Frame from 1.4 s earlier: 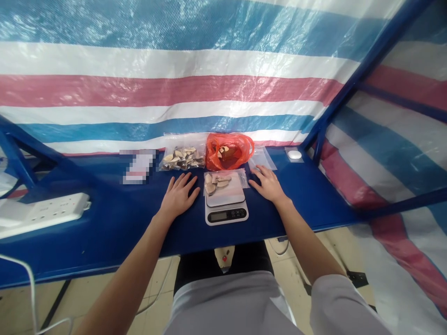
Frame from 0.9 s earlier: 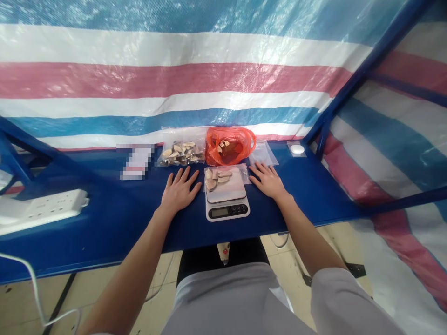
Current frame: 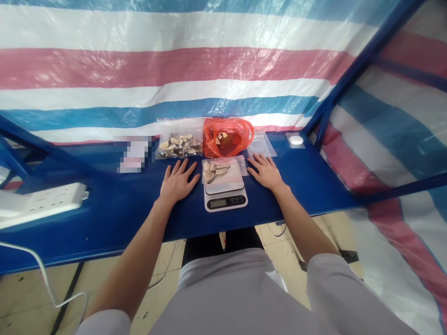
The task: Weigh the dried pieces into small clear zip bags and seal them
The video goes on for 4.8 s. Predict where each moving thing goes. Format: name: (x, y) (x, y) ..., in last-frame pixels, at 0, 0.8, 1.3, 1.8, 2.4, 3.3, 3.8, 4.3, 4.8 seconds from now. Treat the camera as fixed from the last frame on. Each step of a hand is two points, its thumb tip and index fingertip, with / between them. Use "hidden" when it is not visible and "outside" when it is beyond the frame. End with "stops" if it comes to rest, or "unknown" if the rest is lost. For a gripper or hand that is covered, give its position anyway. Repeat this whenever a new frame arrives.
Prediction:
right hand: (248, 169)/(247, 159) (248, 168)/(247, 159) (246, 162)/(244, 157) (237, 167)/(237, 158) (226, 150)/(219, 146) (235, 144)/(232, 134) (230, 138)/(229, 138) (226, 143)/(227, 146) (227, 142)/(227, 146)

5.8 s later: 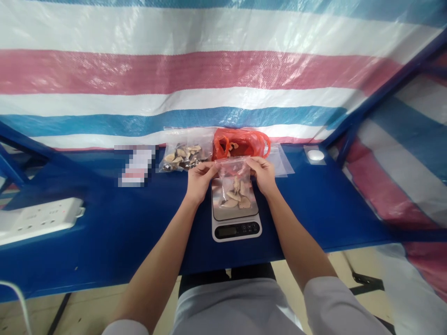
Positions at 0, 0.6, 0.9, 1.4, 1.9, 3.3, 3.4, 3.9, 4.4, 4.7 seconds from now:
clear zip bag filled with dried slices: (234, 184) (233, 186) (234, 186) (233, 187) (233, 189) (233, 194) stops
left hand: (220, 165)/(219, 167) (221, 166)/(221, 168) (223, 167)/(222, 167) (223, 166)/(222, 165) (226, 167)/(225, 167) (233, 173)/(230, 170) stops
right hand: (246, 160)/(246, 163) (247, 161)/(246, 163) (245, 162)/(245, 165) (244, 162)/(244, 169) (241, 164)/(242, 168) (236, 170)/(237, 171) stops

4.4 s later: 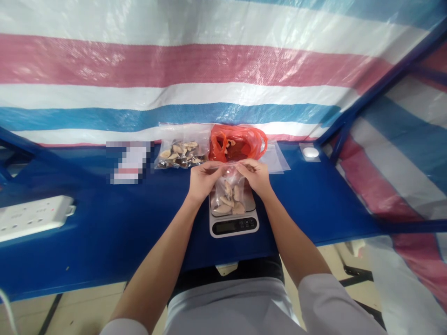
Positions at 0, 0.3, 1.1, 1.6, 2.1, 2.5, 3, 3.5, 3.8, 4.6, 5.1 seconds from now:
clear zip bag filled with dried slices: (229, 191) (231, 190) (233, 189) (233, 189) (230, 190) (213, 176) (176, 142) (174, 141) (179, 143) (184, 145) (192, 145)
left hand: (229, 167)/(226, 166) (230, 167)/(227, 167) (227, 166)/(225, 167) (227, 168)/(226, 167) (225, 166)/(224, 166) (201, 152)/(202, 157) (147, 137)/(144, 126) (172, 154)/(173, 138) (175, 154)/(179, 143) (176, 149)/(178, 141) (181, 162)/(183, 149)
right hand: (235, 166)/(236, 166) (233, 167)/(234, 167) (234, 166)/(234, 167) (234, 167)/(233, 166) (234, 164)/(232, 165) (216, 169)/(215, 162) (177, 131)/(173, 127) (173, 132)/(169, 132) (182, 130)/(178, 126) (182, 154)/(180, 147) (208, 165)/(201, 158)

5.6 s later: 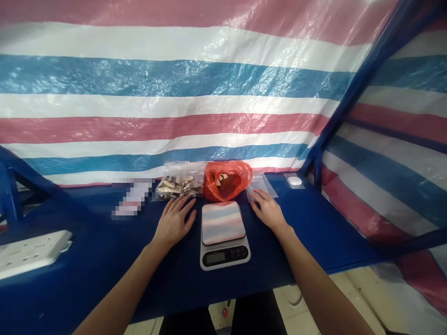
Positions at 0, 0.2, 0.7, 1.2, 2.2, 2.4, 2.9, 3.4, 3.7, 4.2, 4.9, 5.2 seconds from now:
small clear zip bag: (261, 186) (261, 186) (261, 186) (261, 186) (261, 188) (261, 187) (252, 187) (232, 184) (224, 189) (210, 199) (206, 198) (204, 204)
left hand: (194, 211)/(196, 200) (196, 215)/(196, 202) (198, 214)/(198, 201) (199, 215)/(198, 201) (198, 213)/(197, 202) (196, 211)/(196, 202) (223, 190)/(225, 191) (217, 185)/(215, 184) (217, 182)/(209, 175) (207, 197)/(211, 182) (208, 186)/(208, 190) (212, 177)/(208, 190)
right hand: (253, 202)/(248, 195) (252, 202)/(251, 193) (253, 202)/(252, 195) (253, 201)/(252, 196) (262, 195)/(260, 193) (266, 192)/(263, 191) (253, 179)/(250, 178) (238, 182)/(235, 182) (238, 187)/(234, 186) (224, 175)/(220, 177) (216, 186)/(214, 184) (214, 194)/(210, 190)

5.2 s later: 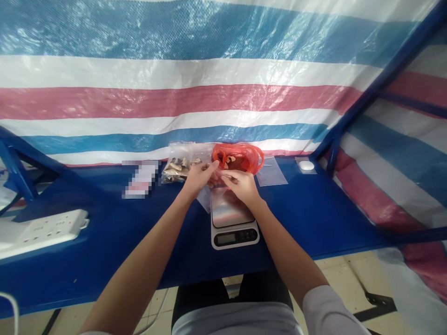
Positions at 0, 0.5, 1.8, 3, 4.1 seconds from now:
small clear zip bag: (212, 187) (216, 186) (222, 183) (218, 179) (212, 176)
left hand: (221, 160)/(216, 174) (224, 173)/(222, 180) (232, 188)/(223, 162) (232, 186)/(219, 161) (221, 177)/(211, 160)
right hand: (222, 178)/(218, 174) (225, 176)/(225, 170) (230, 175)/(227, 173) (219, 176)/(216, 176) (226, 166)/(225, 167)

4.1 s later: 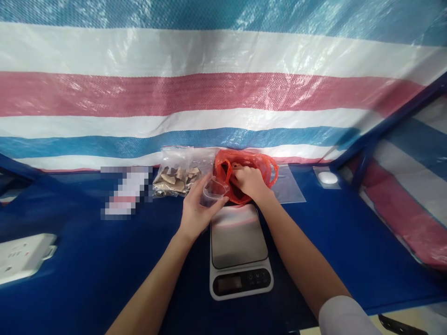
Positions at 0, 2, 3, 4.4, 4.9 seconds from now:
small clear zip bag: (214, 193) (212, 203) (215, 196) (213, 202) (213, 204)
left hand: (226, 197)/(212, 174) (230, 205)/(220, 180) (226, 202)/(217, 179) (231, 206)/(222, 181) (233, 208)/(224, 182)
right hand: (231, 176)/(230, 177) (225, 195)/(215, 199) (238, 168)/(234, 167) (224, 191)/(214, 191) (223, 200)/(217, 210)

